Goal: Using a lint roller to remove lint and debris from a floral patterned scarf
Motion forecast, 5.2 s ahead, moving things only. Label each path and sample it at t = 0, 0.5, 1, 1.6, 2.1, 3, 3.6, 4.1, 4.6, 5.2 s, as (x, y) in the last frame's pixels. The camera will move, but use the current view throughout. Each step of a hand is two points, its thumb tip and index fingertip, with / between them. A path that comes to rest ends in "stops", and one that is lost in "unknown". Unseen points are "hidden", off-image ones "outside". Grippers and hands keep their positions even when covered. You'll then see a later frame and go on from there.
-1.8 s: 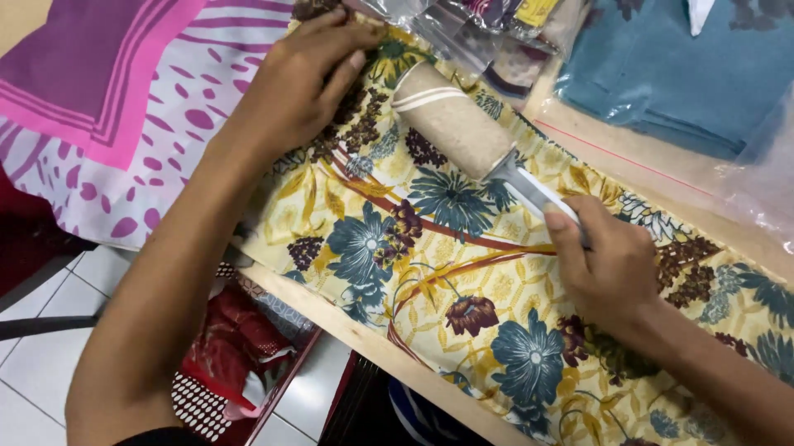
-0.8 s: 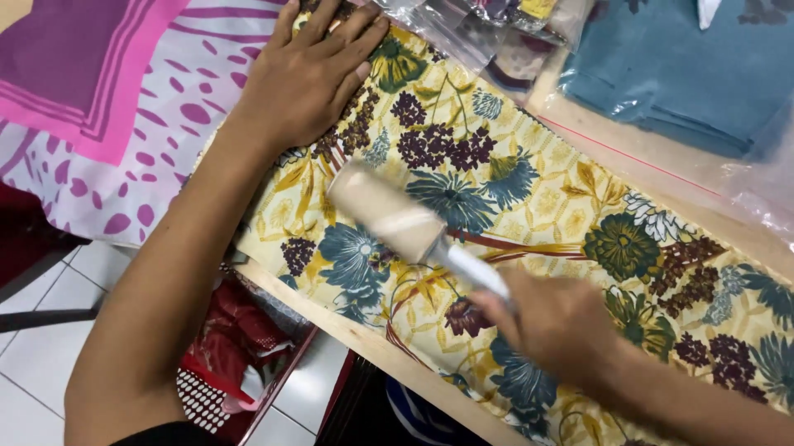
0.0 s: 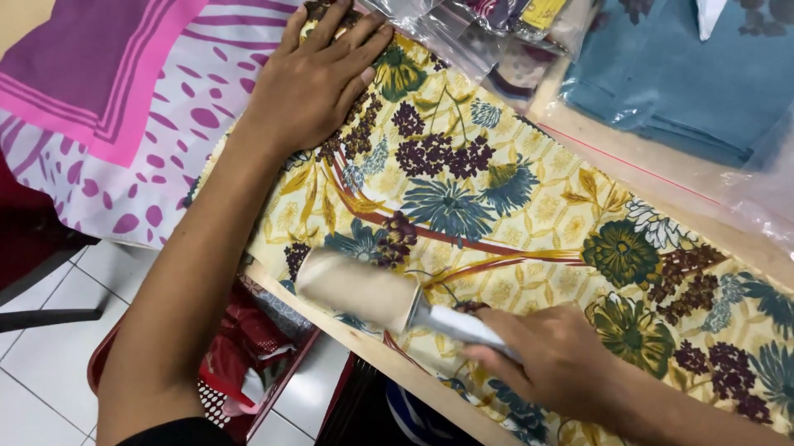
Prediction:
lint roller: (370, 295) (425, 218) (432, 202) (429, 210) (434, 205) (369, 303) (471, 147) (453, 133) (376, 104) (305, 144)
left hand: (372, 76)/(389, 29) (371, 76)/(389, 29) (372, 75)/(390, 28) (371, 73)/(391, 27) (371, 75)/(391, 27) (370, 73)/(389, 26) (370, 75)/(389, 28) (335, 89)/(345, 61) (343, 206)/(330, 136) (188, 219)/(230, 207)
right hand: (474, 346)/(473, 333) (502, 298)/(509, 292) (514, 285)/(525, 279) (510, 283)/(515, 281) (515, 284)/(520, 277) (480, 347)/(479, 328) (554, 235)/(555, 225) (546, 223)/(545, 209) (467, 179)/(482, 174) (401, 203)/(420, 198)

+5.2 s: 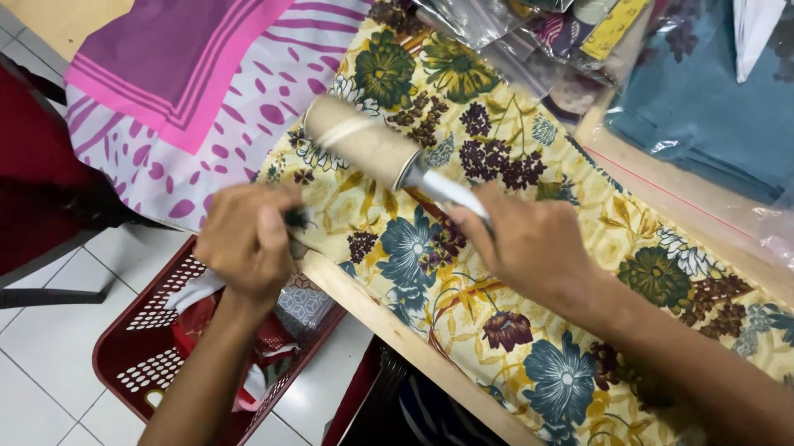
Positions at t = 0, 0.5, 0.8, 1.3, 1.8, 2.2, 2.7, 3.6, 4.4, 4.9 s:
lint roller: (371, 149) (396, 96) (431, 67) (392, 157) (410, 141) (448, 160) (365, 176) (416, 121) (377, 43) (440, 122)
left hand: (263, 211)/(294, 202) (284, 242)/(315, 224) (283, 239)/(315, 225) (477, 266)/(437, 261) (447, 244)/(457, 269) (411, 231)/(395, 226) (334, 229)/(326, 231) (376, 174)/(360, 174) (346, 99)/(325, 96) (401, 165)/(378, 169)
right hand: (460, 212)/(472, 209) (473, 181)/(490, 189) (482, 145)/(509, 158) (481, 260)/(450, 278) (485, 304)/(448, 279) (543, 214)/(509, 220) (549, 198)/(525, 217) (560, 204)/(535, 207) (564, 209)/(536, 215) (564, 210)/(536, 213)

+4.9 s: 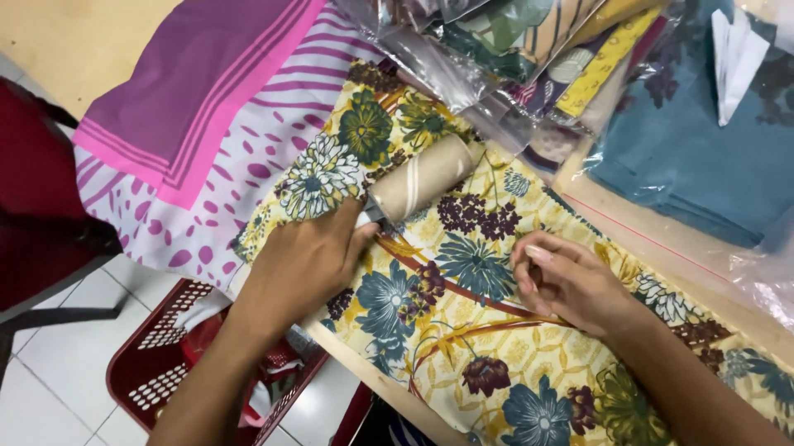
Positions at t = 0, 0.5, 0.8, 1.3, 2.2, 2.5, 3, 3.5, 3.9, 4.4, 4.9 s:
lint roller: (412, 183) (355, 124) (355, 194) (347, 258) (253, 247) (284, 281) (275, 286) (285, 290) (308, 302) (323, 297) (314, 313)
left hand: (374, 229)/(356, 225) (326, 188)/(308, 193) (322, 249)/(315, 248) (312, 312)/(302, 301) (229, 307)/(220, 304) (251, 334)/(256, 336) (245, 344)/(240, 355) (250, 348)/(248, 353) (272, 358)/(270, 361) (287, 356)/(288, 345) (277, 368)/(273, 383)
right hand: (538, 256)/(513, 257) (535, 257)/(510, 258) (536, 255)/(509, 258) (534, 260)/(514, 270) (533, 262)/(513, 268) (535, 263)/(514, 269) (537, 260)/(518, 268) (536, 261)/(517, 266) (557, 320)/(510, 277) (561, 271)/(528, 252) (559, 270)/(528, 251)

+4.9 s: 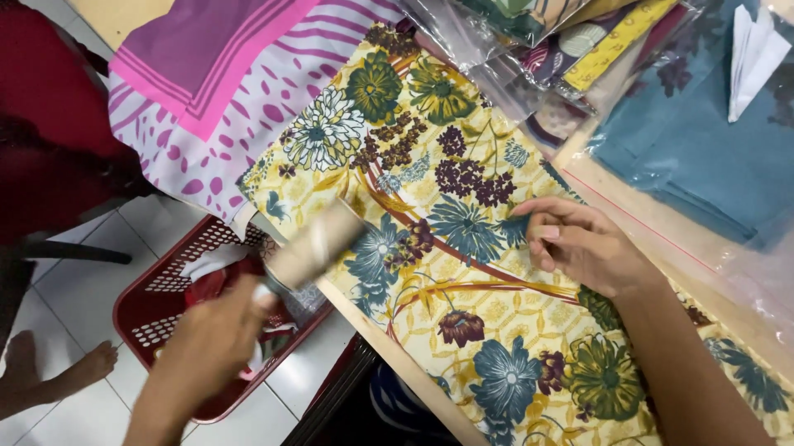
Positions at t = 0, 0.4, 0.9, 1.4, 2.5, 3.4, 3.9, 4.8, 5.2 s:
lint roller: (306, 253) (330, 268) (324, 222) (347, 193) (401, 180) (408, 154) (406, 104) (333, 84) (309, 179)
left hand: (265, 295)/(260, 312) (286, 316)/(277, 323) (283, 266)/(276, 276) (302, 235)/(297, 246) (353, 214)/(345, 215) (360, 194)/(347, 224) (365, 140)/(350, 169) (292, 138)/(295, 157) (272, 225)/(278, 236)

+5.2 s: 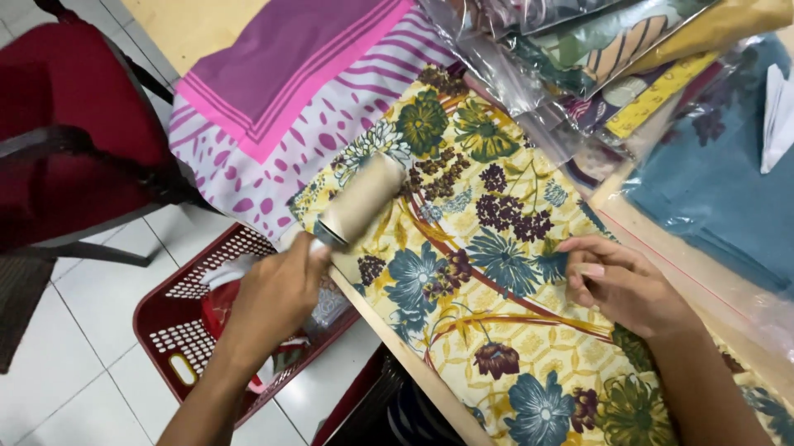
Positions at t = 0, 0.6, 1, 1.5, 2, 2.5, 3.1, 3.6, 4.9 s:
lint roller: (356, 206) (330, 231) (370, 296) (301, 227) (301, 227) (355, 262) (422, 322) (410, 309) (369, 185)
left hand: (321, 247)/(322, 258) (291, 275)/(296, 293) (325, 344)/(314, 348) (265, 278)/(266, 288) (267, 281)/(253, 285) (311, 307)/(302, 309) (387, 379)/(374, 375) (373, 368)/(359, 371) (331, 237)/(333, 255)

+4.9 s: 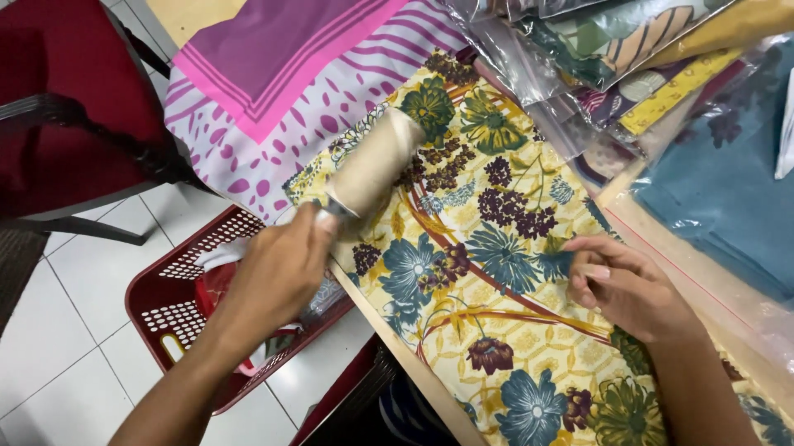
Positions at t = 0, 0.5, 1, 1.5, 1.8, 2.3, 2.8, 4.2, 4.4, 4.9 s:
lint roller: (368, 171) (371, 134) (411, 109) (436, 98) (447, 96) (414, 76) (372, 139) (374, 258) (322, 210) (413, 300)
left hand: (327, 223)/(328, 243) (338, 174)/(326, 190) (369, 139)/(357, 166) (395, 128)/(379, 155) (396, 143)/(383, 159) (372, 113)/(357, 124) (333, 186)/(329, 205) (322, 291)/(318, 296) (279, 243)/(276, 258) (365, 337)/(347, 332)

